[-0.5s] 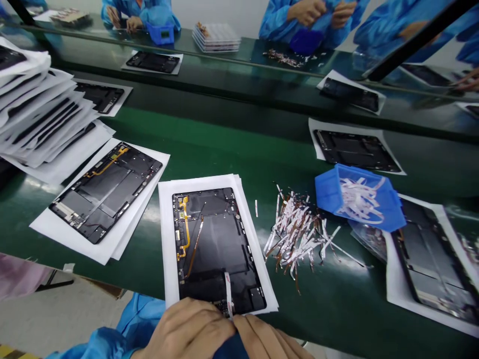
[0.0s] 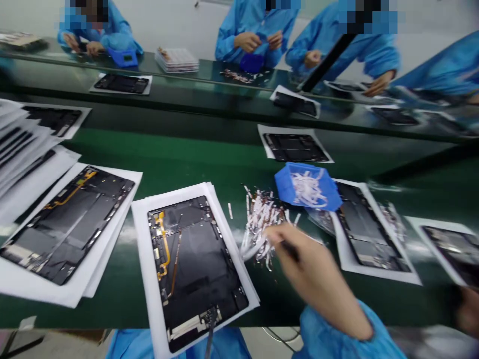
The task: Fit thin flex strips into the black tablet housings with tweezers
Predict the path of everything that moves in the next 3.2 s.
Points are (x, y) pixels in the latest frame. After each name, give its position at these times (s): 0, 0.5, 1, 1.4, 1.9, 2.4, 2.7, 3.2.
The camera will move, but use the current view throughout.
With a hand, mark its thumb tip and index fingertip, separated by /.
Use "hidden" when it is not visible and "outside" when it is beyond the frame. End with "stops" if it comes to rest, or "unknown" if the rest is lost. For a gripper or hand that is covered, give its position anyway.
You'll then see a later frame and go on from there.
black tweezers: (289, 249) (361, 184) (372, 195) (232, 276) (233, 276) (235, 276) (237, 277) (222, 329)
white backing strip: (254, 248) (345, 169) hidden hidden hidden hidden hidden hidden
right hand: (279, 235)/(269, 240) (350, 180)/(340, 177) (351, 188)/(339, 185) (232, 265)/(222, 255) (232, 262)/(223, 253) (233, 263)/(223, 254) (235, 265)/(224, 252) (221, 295)/(203, 283)

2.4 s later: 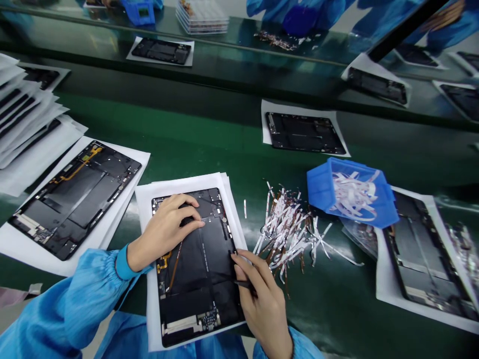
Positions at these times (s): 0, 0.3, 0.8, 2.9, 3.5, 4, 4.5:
black tweezers: (241, 283) (244, 285) (220, 340) hidden (278, 215) (276, 221) (253, 234)
black tablet housing: (305, 134) (305, 134) (305, 134) (305, 134) (327, 95) (235, 222) (206, 252)
white foam sheet: (304, 131) (304, 131) (304, 131) (266, 114) (266, 113) (206, 233) (207, 257)
left hand: (201, 221)/(199, 222) (201, 221)/(199, 222) (195, 208)/(200, 202) (220, 101)/(215, 98) (253, 98)/(250, 105) unknown
right hand: (240, 269)/(230, 256) (242, 271)/(232, 255) (223, 301)/(203, 283) (258, 221)/(238, 211) (278, 198)/(253, 206) (254, 215)/(240, 201) (227, 241)/(227, 212)

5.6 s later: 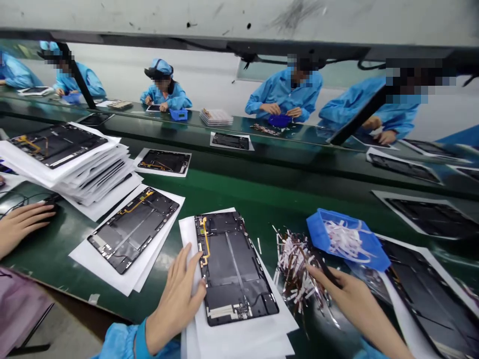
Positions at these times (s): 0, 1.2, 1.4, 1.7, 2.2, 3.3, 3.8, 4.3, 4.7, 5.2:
black tweezers: (328, 273) (257, 295) (239, 310) (234, 320) (251, 293) (255, 289) (251, 288) (249, 276) (238, 269) (237, 268)
thin copper flex strip: hidden (272, 341) (258, 324) (239, 302) (215, 273) (218, 269) (225, 268) (224, 259) (221, 251) (222, 249)
left hand: (197, 278)/(202, 254) (236, 291)/(245, 276) (223, 299)/(237, 301) (228, 324)/(235, 326) (218, 275)/(218, 287) (216, 304)/(220, 294) (205, 301)/(221, 291) (198, 289)/(202, 282) (199, 280)/(203, 278) (200, 278)/(202, 277)
right hand: (307, 266)/(322, 288) (248, 303)/(249, 307) (243, 323)/(235, 310) (239, 329)/(227, 311) (235, 292)/(229, 295) (231, 287)/(238, 288) (230, 286)/(235, 286) (223, 273)/(231, 278) (217, 266)/(223, 272) (217, 265)/(222, 271)

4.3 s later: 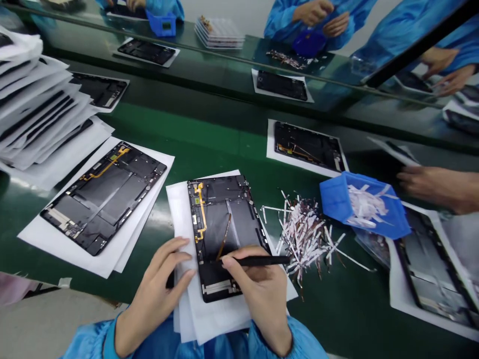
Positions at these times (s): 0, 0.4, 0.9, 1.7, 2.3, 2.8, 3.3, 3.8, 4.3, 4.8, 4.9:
black tweezers: (256, 260) (240, 249) (239, 247) (238, 247) (237, 246) (237, 247) stops
thin copper flex strip: (224, 237) (219, 226) stops
left hand: (190, 269)/(194, 261) (191, 257)/(195, 254) (192, 254)/(195, 254) stops
right hand: (222, 256)/(231, 261) (214, 245)/(221, 251) (214, 243)/(220, 250) (215, 243)/(220, 249) (214, 244)/(220, 249) (213, 246)/(219, 250) (214, 244)/(221, 250) stops

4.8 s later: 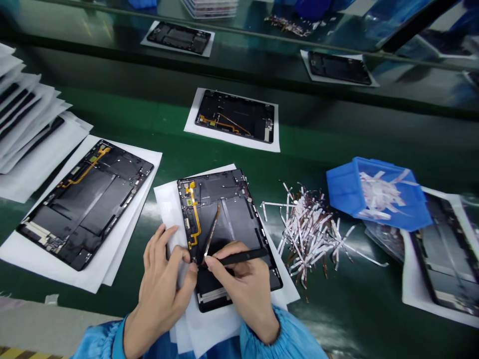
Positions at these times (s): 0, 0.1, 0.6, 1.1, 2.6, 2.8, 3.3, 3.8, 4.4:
black tweezers: (236, 257) (236, 257) (234, 258) (232, 258) (233, 257) (232, 257) (228, 270) (197, 267) (233, 286)
thin copper flex strip: (213, 230) (212, 230) (212, 231) (210, 230) (211, 230) (211, 230) (192, 261) (178, 285) (197, 291)
left hand: (184, 262)/(188, 262) (185, 261)/(187, 262) (182, 262)/(188, 264) (184, 262)/(188, 263) (183, 261)/(187, 262) (186, 261)/(187, 263) (183, 264)/(188, 250) (170, 297)/(180, 296) (194, 291)/(196, 296)
right hand: (208, 255)/(215, 261) (208, 256)/(215, 260) (207, 254)/(214, 261) (206, 255)/(212, 261) (206, 256)/(212, 260) (205, 256)/(212, 260) (199, 268)/(203, 271) (188, 266)/(193, 267) (201, 288)/(201, 284)

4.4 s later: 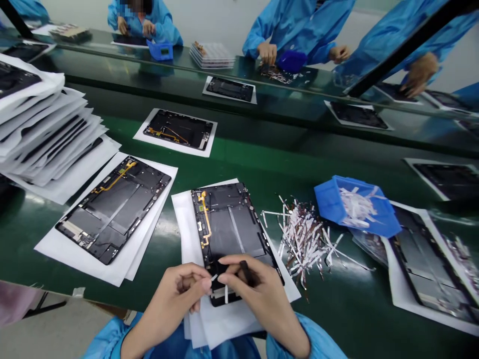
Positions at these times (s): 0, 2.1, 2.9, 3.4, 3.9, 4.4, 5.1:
black tweezers: (245, 271) (233, 259) (245, 219) (243, 218) (241, 218) (229, 213) (226, 213)
thin copper flex strip: (215, 278) (218, 236) (222, 239) (221, 238) stops
left hand: (213, 278)/(212, 286) (197, 297)/(200, 225) (191, 325)/(211, 258) (195, 322)/(212, 258) (198, 280)/(217, 257) (202, 276)/(216, 259) (205, 276)/(217, 259)
right hand: (218, 274)/(219, 271) (231, 249)/(219, 250) (230, 216)/(228, 215) (229, 217)/(227, 215) (226, 215)/(226, 214) (221, 213)/(222, 213) (221, 212)/(221, 213)

